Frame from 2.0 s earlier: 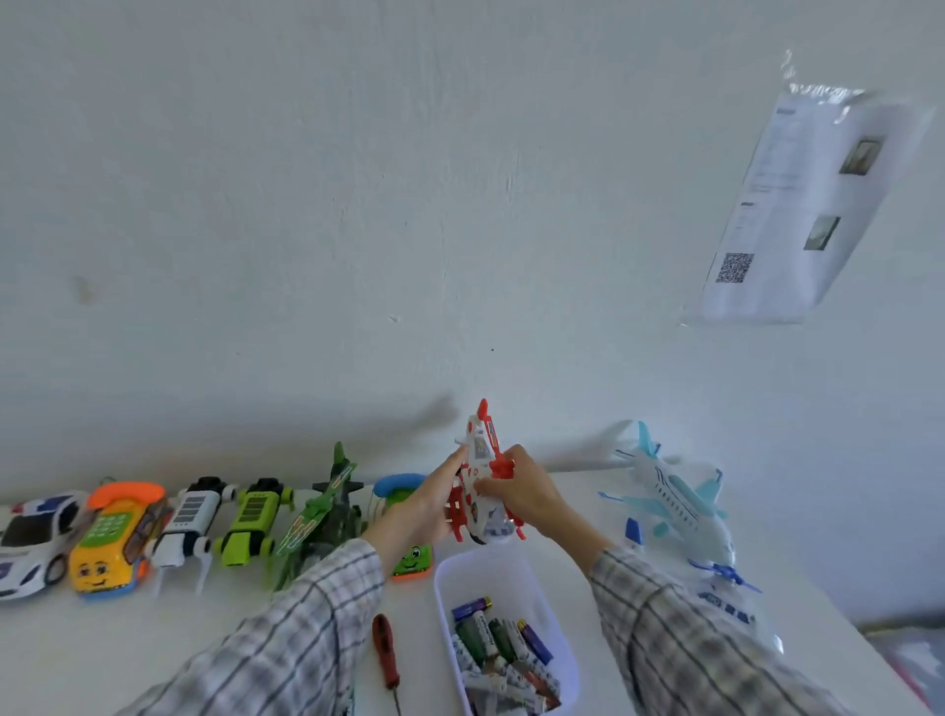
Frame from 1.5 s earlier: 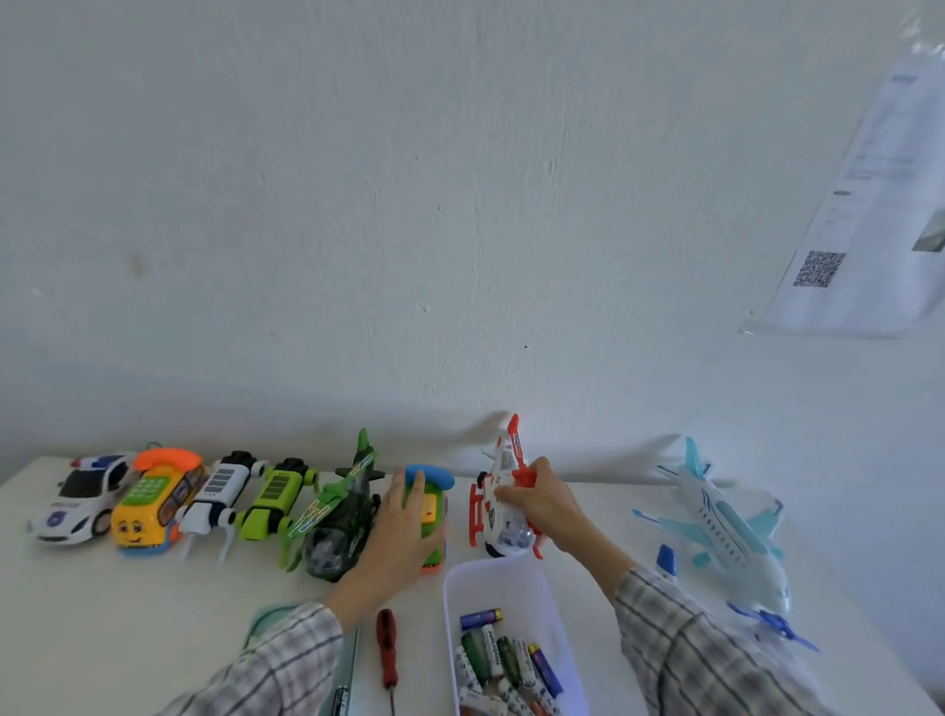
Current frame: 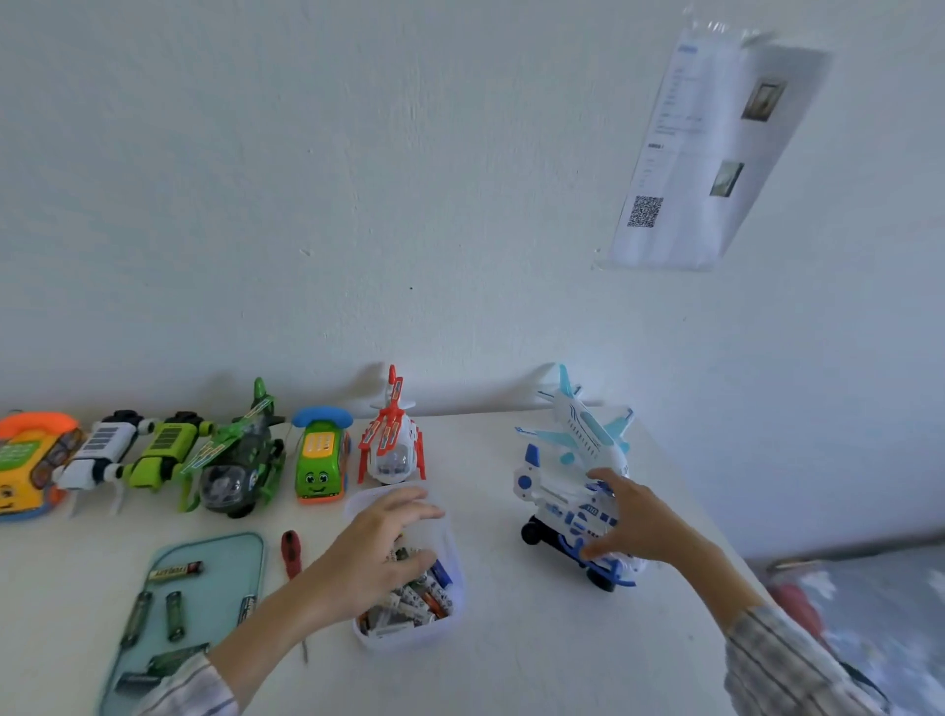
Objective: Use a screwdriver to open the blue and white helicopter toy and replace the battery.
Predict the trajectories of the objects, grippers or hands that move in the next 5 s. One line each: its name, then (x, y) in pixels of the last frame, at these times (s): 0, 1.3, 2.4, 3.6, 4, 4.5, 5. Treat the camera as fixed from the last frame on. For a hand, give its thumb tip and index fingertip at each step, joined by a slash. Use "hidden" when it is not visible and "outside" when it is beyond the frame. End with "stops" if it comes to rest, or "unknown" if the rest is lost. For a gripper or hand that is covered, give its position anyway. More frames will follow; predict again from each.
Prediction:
blue and white toy helicopter: (579, 524) (63, 478) outside outside outside outside outside
red-handled screwdriver: (294, 568) (294, 568) (159, 536) outside outside outside outside
left hand: (438, 548)/(449, 506) (104, 479)/(129, 434) outside outside outside outside outside
right hand: (577, 560)/(585, 477) (158, 538)/(230, 424) (165, 546)/(183, 468) outside outside outside outside

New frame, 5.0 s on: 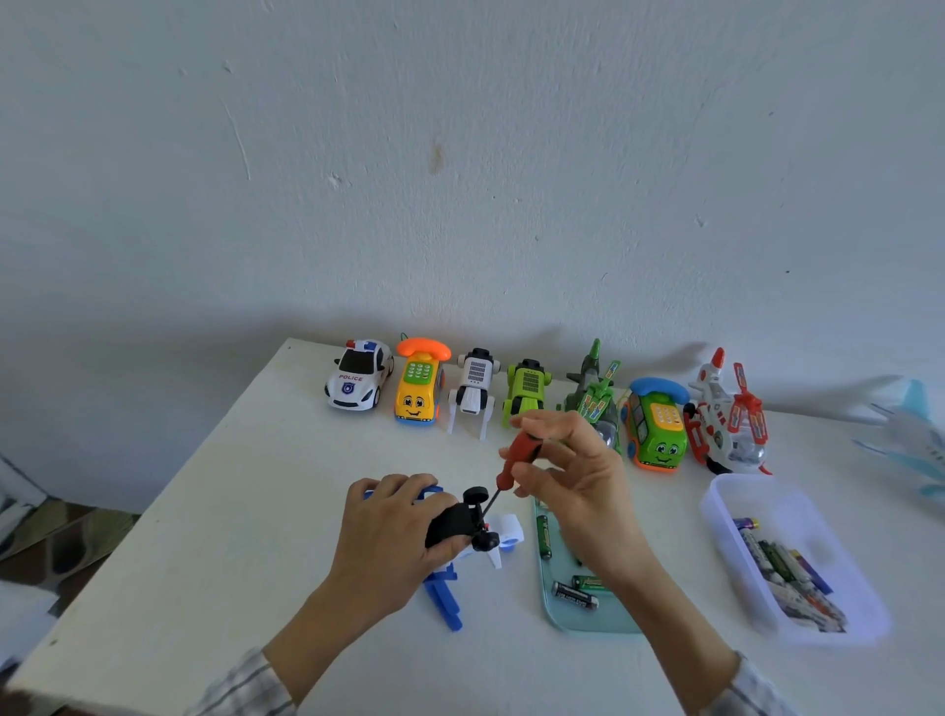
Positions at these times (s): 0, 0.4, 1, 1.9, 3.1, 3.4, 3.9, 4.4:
red-handled screwdriver: (511, 469) (510, 467) (501, 466) (497, 463) (489, 432) (489, 429) (480, 436) (494, 435)
left hand: (462, 532)/(445, 516) (463, 533)/(445, 519) (465, 534)/(451, 520) (470, 538)/(454, 524) (470, 508)/(451, 511) stops
right hand: (509, 468)/(519, 442) (522, 443)/(518, 432) (496, 436)/(514, 438) (497, 430)/(503, 427) (486, 398)/(488, 386) (483, 401)/(486, 387) (462, 414)/(480, 396) (498, 413)/(499, 398)

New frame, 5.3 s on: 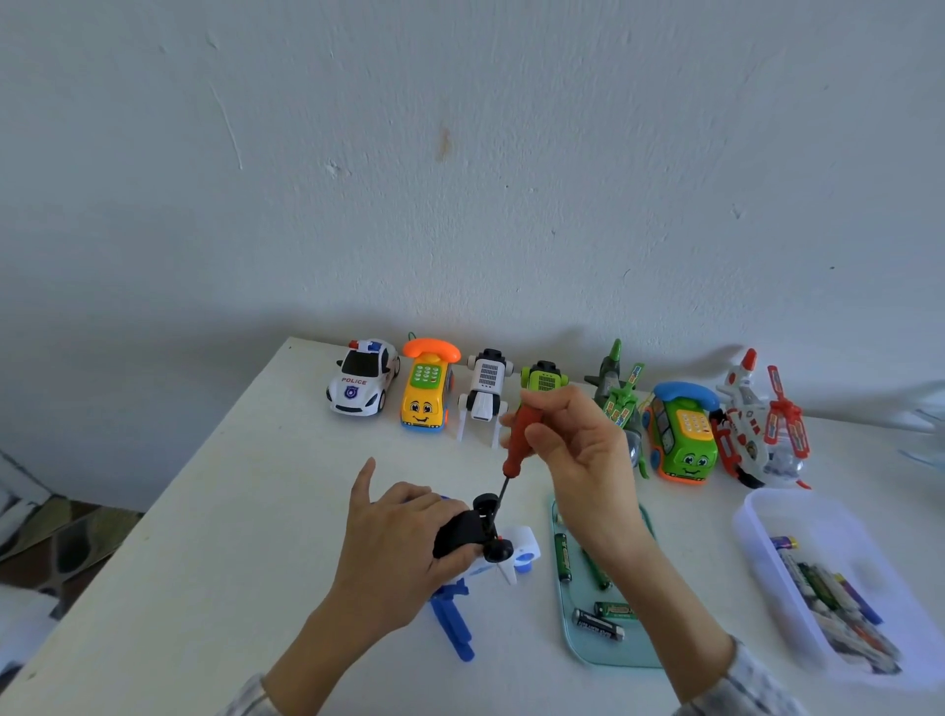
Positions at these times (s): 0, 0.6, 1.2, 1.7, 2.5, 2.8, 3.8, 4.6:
red-handled screwdriver: (514, 461) (557, 457) (509, 461) (566, 494) (543, 461) (507, 472) (528, 457) (525, 454)
right hand: (529, 425)/(520, 408) (548, 441)/(571, 414) (489, 453)/(489, 422) (571, 476)/(587, 461) (520, 455)/(533, 425) (483, 487)/(501, 443) (522, 422)/(543, 414) (515, 422)/(537, 413)

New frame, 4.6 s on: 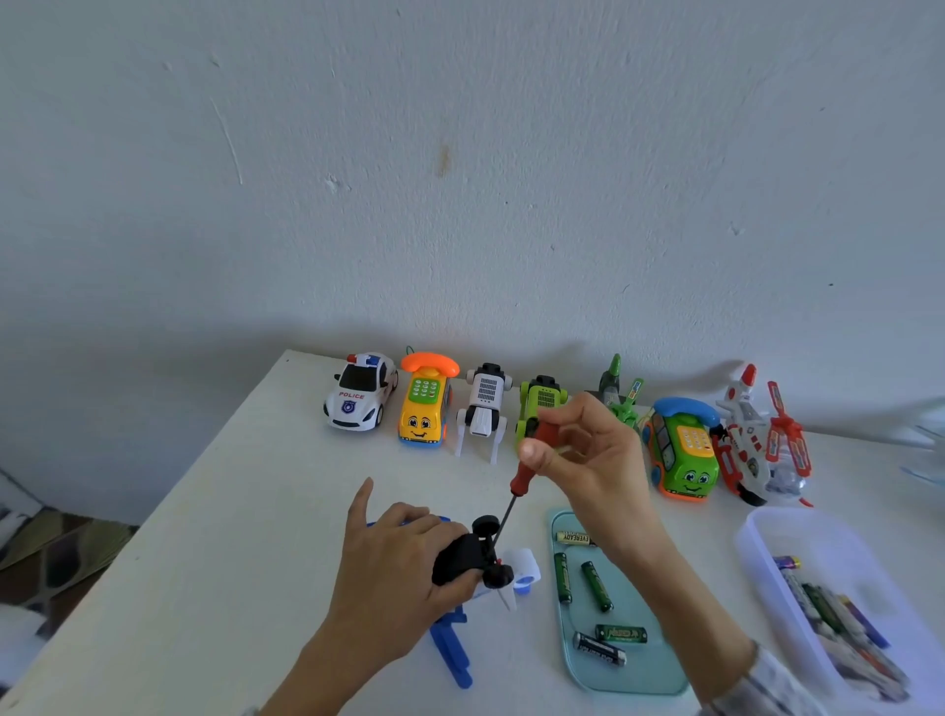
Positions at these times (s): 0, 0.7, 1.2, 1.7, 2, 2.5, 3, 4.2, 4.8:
blue and white toy helicopter: (458, 565) (460, 564) (460, 567) (460, 567) (459, 566) (436, 582) (450, 580) (600, 608) (804, 634)
red-handled screwdriver: (524, 475) (541, 469) (518, 471) (565, 480) (567, 513) (558, 495) (548, 497) (688, 600) (907, 653)
green battery: hidden hidden hidden hidden hidden (446, 562) (462, 560) (634, 590) hidden
white Heybright battery: hidden hidden hidden hidden hidden (445, 578) (462, 575) (632, 609) (819, 637)
left hand: (482, 569)/(466, 554) (481, 568)/(466, 550) (480, 571)/(463, 554) (481, 574)/(466, 556) (481, 572)/(469, 550) (446, 610)/(426, 520) (466, 611)/(443, 530) (628, 665)/(621, 577) (819, 701)/(813, 598)
right hand: (514, 442)/(537, 433) (519, 460)/(540, 426) (500, 465)/(504, 430) (558, 474)/(576, 445) (566, 504)/(594, 478) (537, 485)/(568, 455) (520, 495)/(543, 459) (642, 581)/(665, 593) (914, 652)/(912, 659)

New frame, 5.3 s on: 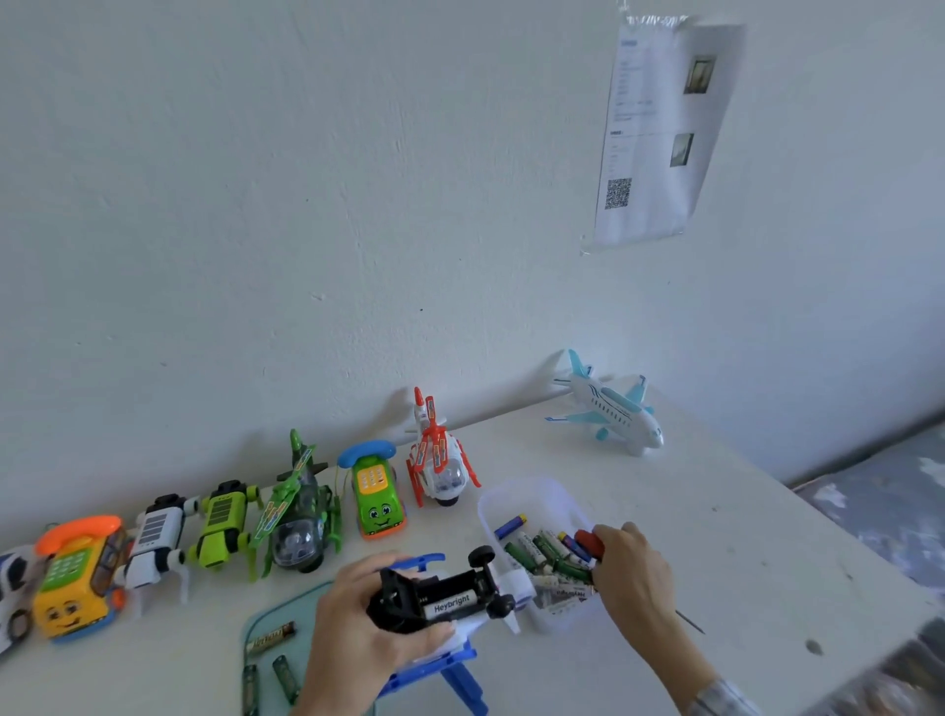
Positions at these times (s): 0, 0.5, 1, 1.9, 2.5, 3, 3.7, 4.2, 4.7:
blue and white toy helicopter: (440, 610) (509, 627) (506, 630) (506, 637) (510, 636) (489, 633) (508, 634) stops
red-handled screwdriver: (598, 552) (623, 482) (499, 526) (490, 528) (462, 531) (530, 615) (595, 528) (561, 549) (585, 550)
white Heybright battery: (450, 605) (514, 624) (515, 626) (515, 631) (517, 631) (545, 603) (579, 569) hidden hidden
left hand: (453, 655)/(433, 577) (512, 652)/(501, 584) (510, 655)/(503, 597) (517, 660)/(509, 607) (521, 658)/(515, 615) (519, 667)/(514, 609) (517, 663)/(504, 602) (522, 670)/(506, 600) (523, 671)/(503, 592)
right hand: (616, 557)/(600, 555) (595, 480)/(627, 502) (477, 521)/(485, 490) (464, 526)/(474, 492) (443, 530)/(430, 496) (499, 619)/(503, 607) (579, 528)/(602, 547) (523, 533)/(561, 563) (562, 522)/(590, 561)

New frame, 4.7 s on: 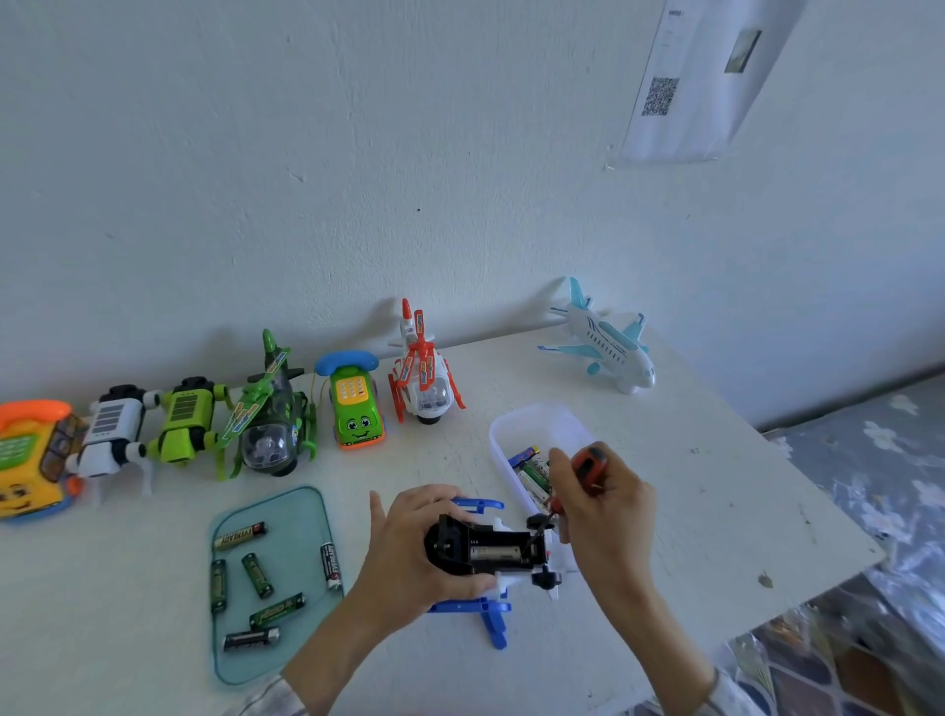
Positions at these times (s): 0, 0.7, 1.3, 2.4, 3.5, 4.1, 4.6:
blue and white toy helicopter: (487, 558) (480, 557) (479, 559) (470, 559) (440, 554) (133, 550) outside
red-handled screwdriver: (576, 481) (540, 534) (561, 480) (531, 529) (562, 469) (427, 509) (421, 529)
silver alkaline battery: (496, 554) (499, 548) (493, 551) (492, 553) (557, 513) hidden hidden
left hand: (498, 588)/(484, 514) (494, 583)/(483, 512) (496, 587)/(481, 522) (494, 586)/(483, 535) (462, 595)/(439, 526) (147, 591)/(122, 512) outside
right hand: (556, 453)/(580, 492) (530, 526)/(542, 557) (526, 491)/(550, 506) (521, 530)/(530, 560) (568, 489)/(570, 491) (440, 510)/(438, 497) (258, 590)/(259, 584)

